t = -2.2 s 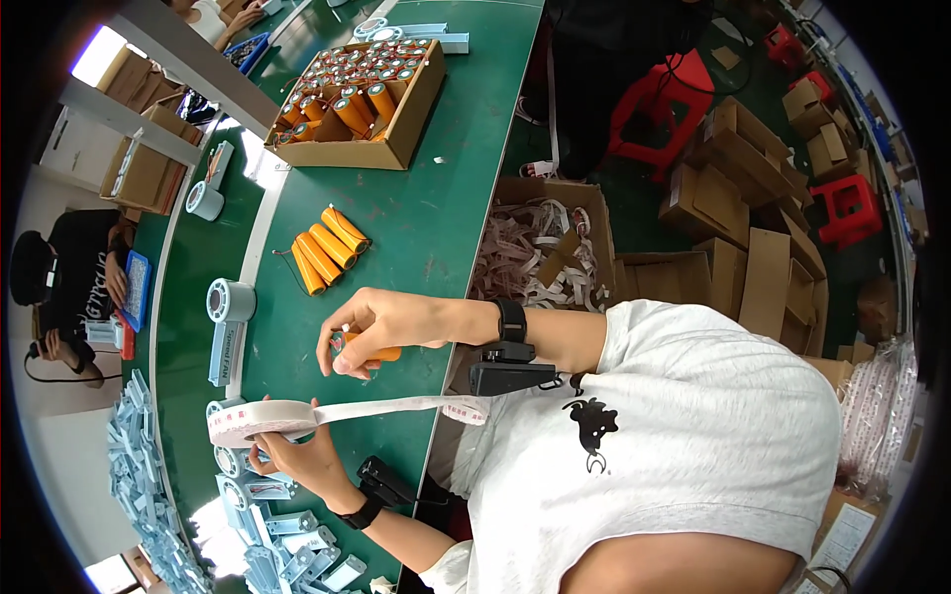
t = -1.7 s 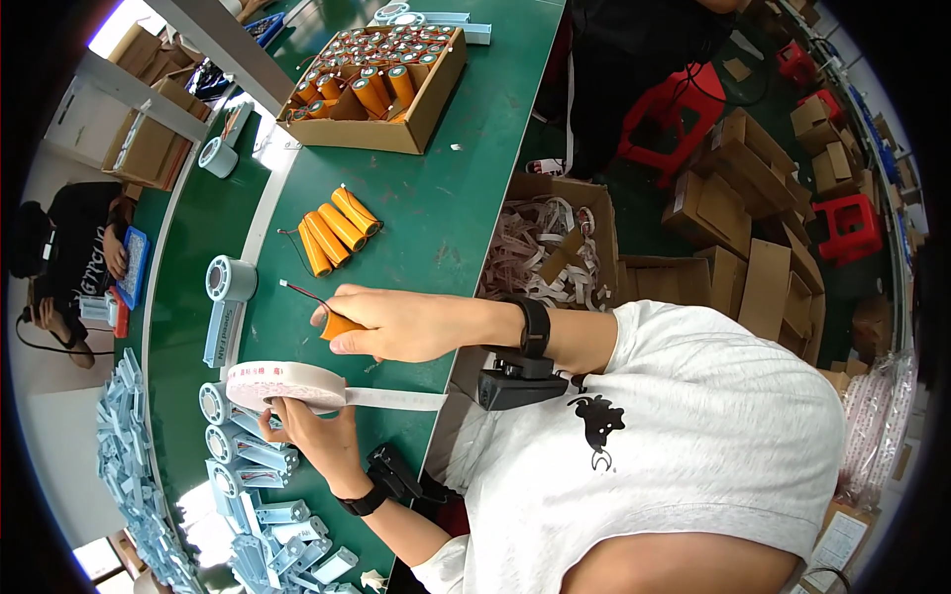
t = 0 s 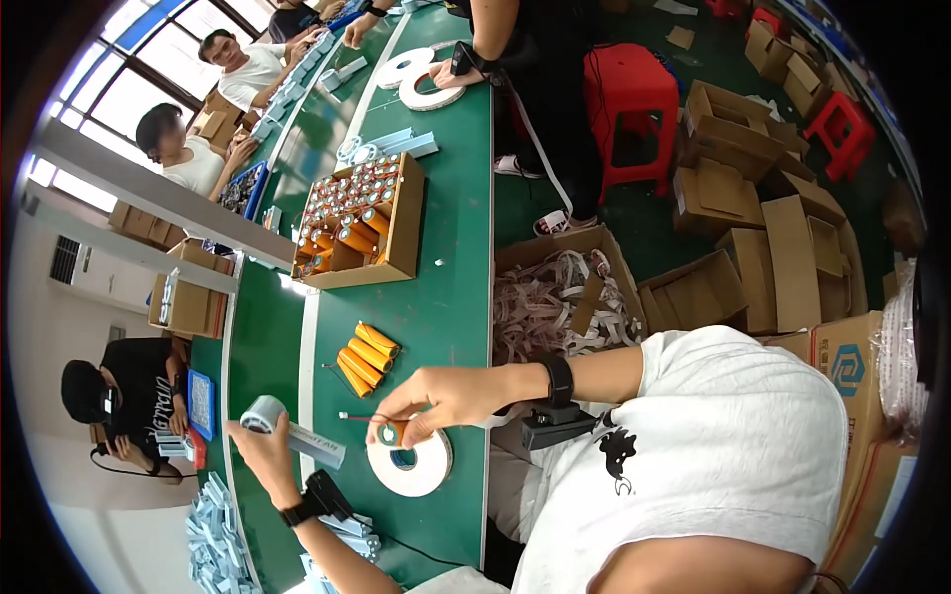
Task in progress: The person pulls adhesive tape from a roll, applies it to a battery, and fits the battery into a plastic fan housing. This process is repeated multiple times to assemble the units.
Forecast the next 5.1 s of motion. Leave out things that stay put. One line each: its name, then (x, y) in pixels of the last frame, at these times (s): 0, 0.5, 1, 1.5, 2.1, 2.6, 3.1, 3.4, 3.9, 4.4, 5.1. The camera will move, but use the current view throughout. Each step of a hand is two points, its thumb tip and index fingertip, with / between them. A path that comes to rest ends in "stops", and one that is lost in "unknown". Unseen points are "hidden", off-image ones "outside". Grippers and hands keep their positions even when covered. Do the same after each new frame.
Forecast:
white adhesive tape roll: (410, 457) (410, 457) (410, 457) (410, 457) (410, 457) (410, 457) (410, 457) (410, 457) (410, 457) (410, 457) (338, 456)
orange battery with wire: (394, 432) (349, 433) (328, 490) (344, 494) (357, 496) (360, 497) (357, 467) (366, 441) (250, 404) (266, 381) (266, 381)
light blue fan housing: (288, 431) (377, 465) (365, 467) (357, 470) (369, 476) (356, 471) (340, 463) (351, 448) (240, 418) (268, 308) (268, 308)
orange battery with wire: (377, 339) (377, 339) (377, 339) (377, 339) (377, 339) (377, 339) (377, 339) (377, 339) (377, 339) (376, 335) (411, 396)
left hand: (288, 421)/(253, 410) (403, 487)/(355, 454) (394, 479)/(386, 460) (377, 459)/(368, 445) (379, 456)/(375, 453) (381, 463)/(359, 441) (353, 472)/(310, 432) (366, 470)/(323, 433) (236, 430)/(205, 420) (367, 450)/(330, 422) (389, 457)/(336, 461)
right hand: (411, 459)/(378, 447) (408, 439)/(382, 424) (421, 473)/(406, 464) (419, 450)/(404, 451) (429, 460)/(415, 453) (421, 450)/(401, 452) (390, 446)/(367, 440) (413, 444)/(387, 435) (375, 343)/(375, 328) (386, 322)/(365, 330) (415, 441)/(420, 422)

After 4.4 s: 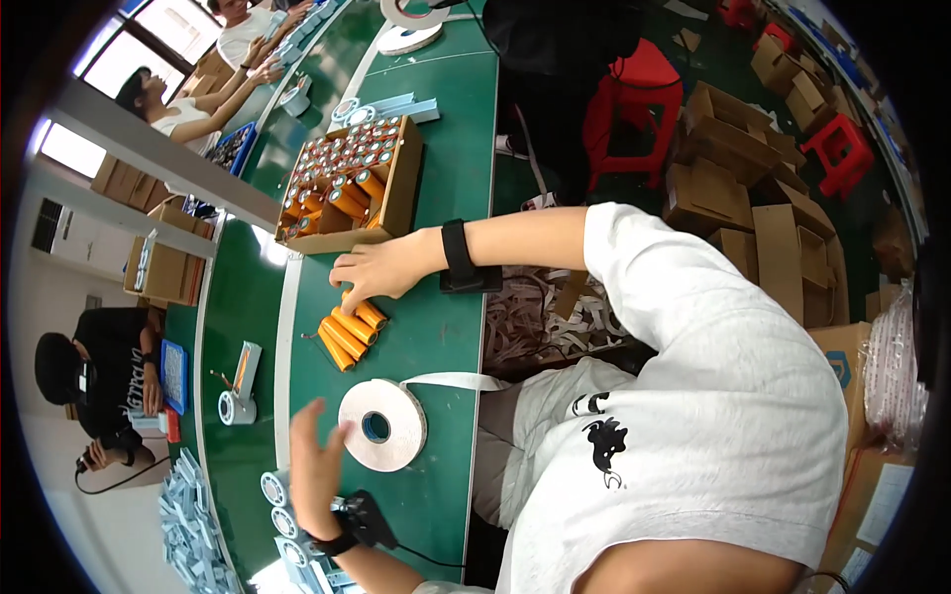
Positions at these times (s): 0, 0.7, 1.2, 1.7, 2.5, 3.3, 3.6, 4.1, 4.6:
white adhesive tape roll: (380, 425) (324, 441) (302, 485) (325, 454) (340, 443) (337, 464) (348, 441) (315, 445) (386, 415)
orange battery with wire: (366, 310) (402, 377) (410, 397) (425, 322) (372, 396) (360, 383) (345, 382) (326, 356) (364, 407)
left hand: (351, 433)/(313, 403) (376, 441)/(320, 445) (348, 469)/(299, 474) (375, 457)/(328, 457) (395, 458)/(350, 444) (382, 438)/(349, 462) (394, 418)/(361, 441) (282, 467)/(255, 453) (405, 422)/(358, 403)
right hand: (375, 297)/(353, 304) (406, 425)/(410, 404) (394, 410)/(379, 411) (422, 287)/(416, 266) (368, 410)/(368, 397) (338, 383)/(339, 377) (326, 374)/(324, 368) (311, 362)/(300, 343) (344, 417)/(327, 402)

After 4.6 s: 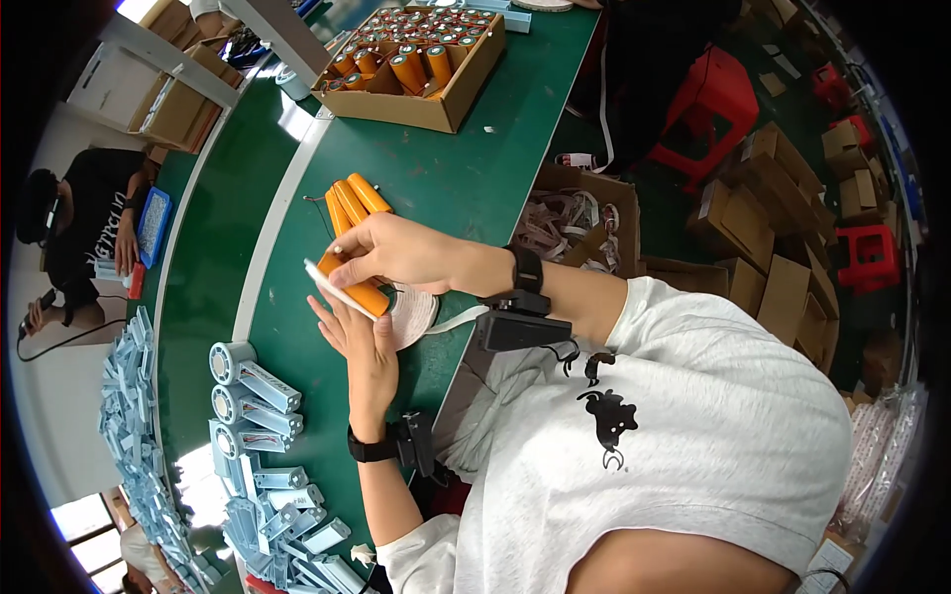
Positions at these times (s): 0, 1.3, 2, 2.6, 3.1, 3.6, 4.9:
orange battery with wire: (354, 285) (327, 398) (311, 408) (310, 417) (331, 409) (352, 393) (369, 383)
light blue fan housing: (250, 373) (308, 407) (305, 413) (298, 420) (302, 425) (324, 405) (335, 403)
left hand: (390, 317)/(346, 280) (332, 400)/(321, 394) (324, 387)/(316, 386) (322, 395)/(315, 390) (327, 399)/(323, 381) (335, 387)/(332, 372) (313, 424)/(295, 390)
right hand: (332, 286)/(317, 266) (356, 396)/(335, 389) (357, 391)/(344, 382) (348, 393)/(331, 390) (378, 378)/(342, 391) (375, 369)/(348, 365) (357, 370)/(327, 363)

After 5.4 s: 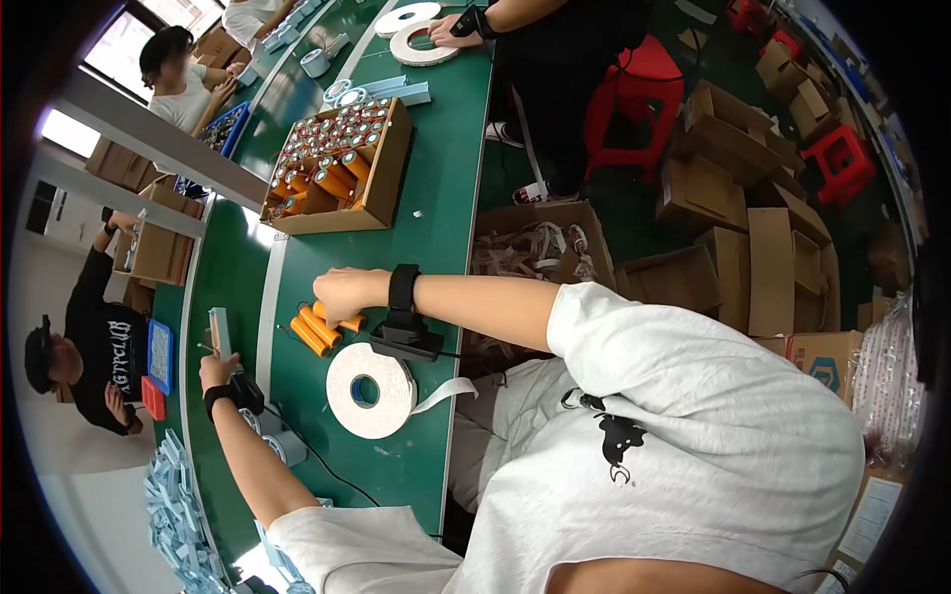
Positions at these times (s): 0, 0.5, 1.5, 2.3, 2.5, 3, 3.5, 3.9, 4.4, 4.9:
white adhesive tape roll: (370, 391) (372, 379) (327, 450) (314, 465) (314, 455) (344, 468) (378, 528) stops
orange battery with wire: (217, 333) (239, 262) (239, 262) (239, 262) (239, 262) (239, 262) hidden hidden hidden hidden
light blue fan housing: (221, 346) (238, 277) (238, 277) (238, 277) (238, 277) (238, 277) (238, 277) (238, 277) hidden hidden
orange battery with wire: (340, 316) (372, 290) (376, 400) (318, 428) (313, 419) (324, 400) (325, 384) (328, 360) (341, 360) (337, 370)
light blue fan housing: (284, 447) (284, 447) (284, 447) (284, 447) (284, 447) (284, 447) (284, 447) (283, 435) (363, 417) (358, 387)
left hand: (232, 357)/(214, 358) (406, 417)/(369, 390) (380, 448)/(333, 446) (370, 448)/(327, 458) (359, 439)/(333, 454) (393, 444)/(366, 464) (324, 528)/(299, 518) (289, 448)/(262, 409) (329, 394)/(296, 401) (362, 416)/(351, 390)
right hand: (329, 327)/(334, 304) (369, 289)/(351, 289) (379, 439)/(386, 415) (318, 444)/(309, 425) (311, 435)/(305, 419) (301, 389)/(303, 387) (292, 472)/(296, 465) (337, 371)/(311, 362) (337, 371)/(315, 352) (332, 373)/(319, 359)

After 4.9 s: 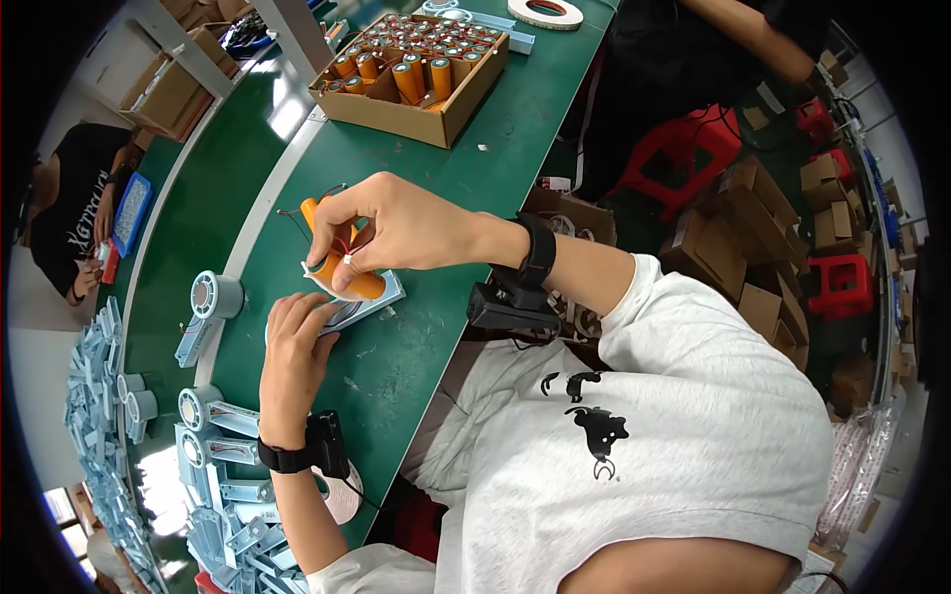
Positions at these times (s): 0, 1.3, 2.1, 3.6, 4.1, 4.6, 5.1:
orange battery with wire: (348, 276) (317, 273) (246, 151) (301, 91) (301, 91) hidden hidden
light blue fan housing: (345, 309) (277, 286) (218, 178) (270, 102) stops
orange battery with wire: hidden hidden hidden (360, 180) (356, 201) (355, 219) (370, 176)
pair of light blue fan housings: (137, 404) (137, 404) (137, 404) (137, 404) (137, 404) (167, 242) (151, 203)
left hand: (334, 345)/(333, 311) (268, 314)/(257, 260) (256, 204)/(243, 150) (436, 434)/(436, 421) outside (159, 289)/(126, 249) (162, 239)/(142, 235)
right hand: (334, 280)/(323, 258) (328, 280)/(311, 268) (379, 96)/(383, 91) (339, 195)/(364, 194) (338, 222)/(364, 209) (335, 241)/(353, 228) (357, 191)/(358, 170)

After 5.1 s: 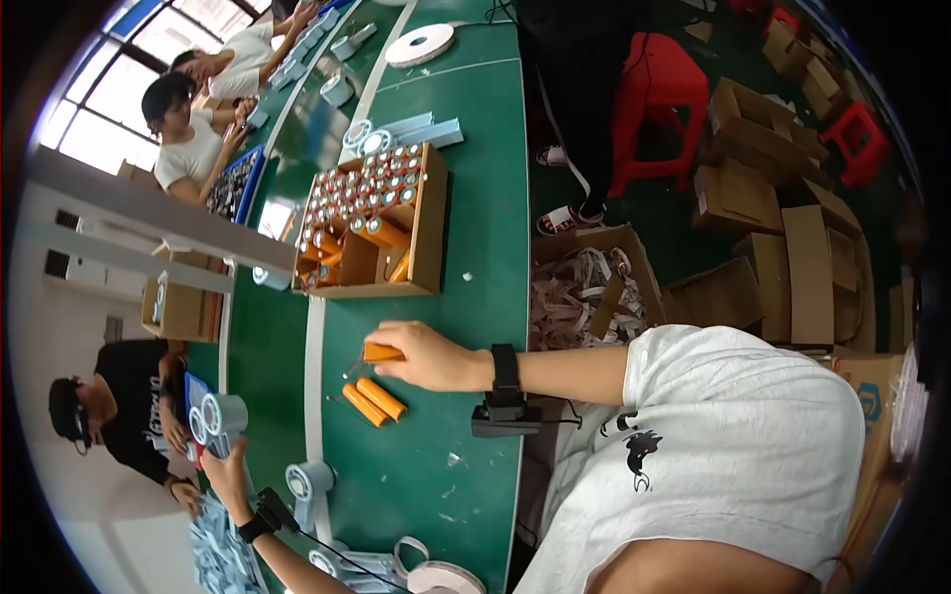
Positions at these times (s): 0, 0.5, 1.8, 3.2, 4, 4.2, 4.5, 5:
white adhesive tape roll: (444, 582) (444, 582) (429, 559) (378, 558) (391, 545) (394, 542) (397, 530) outside
orange battery with wire: (383, 352) (379, 347) (419, 544) (463, 433) (380, 499) (366, 487) (369, 477) hidden
pair of light blue fan housings: (217, 422) (312, 487) (318, 495) stops
left hand: (241, 445)/(222, 444) (362, 489)/(318, 497) (471, 562)/(432, 565) (430, 539)/(379, 549) (439, 533)/(391, 545) (439, 526)/(391, 541) (449, 510)/(401, 524) (466, 588)/(439, 591)
right hand: (379, 371)/(371, 350) (374, 362)/(367, 341) (439, 588)/(394, 577) (439, 435)/(441, 452) (381, 516)/(369, 500) (361, 499)/(355, 483) (352, 480)/(350, 475) (395, 520)/(378, 508)

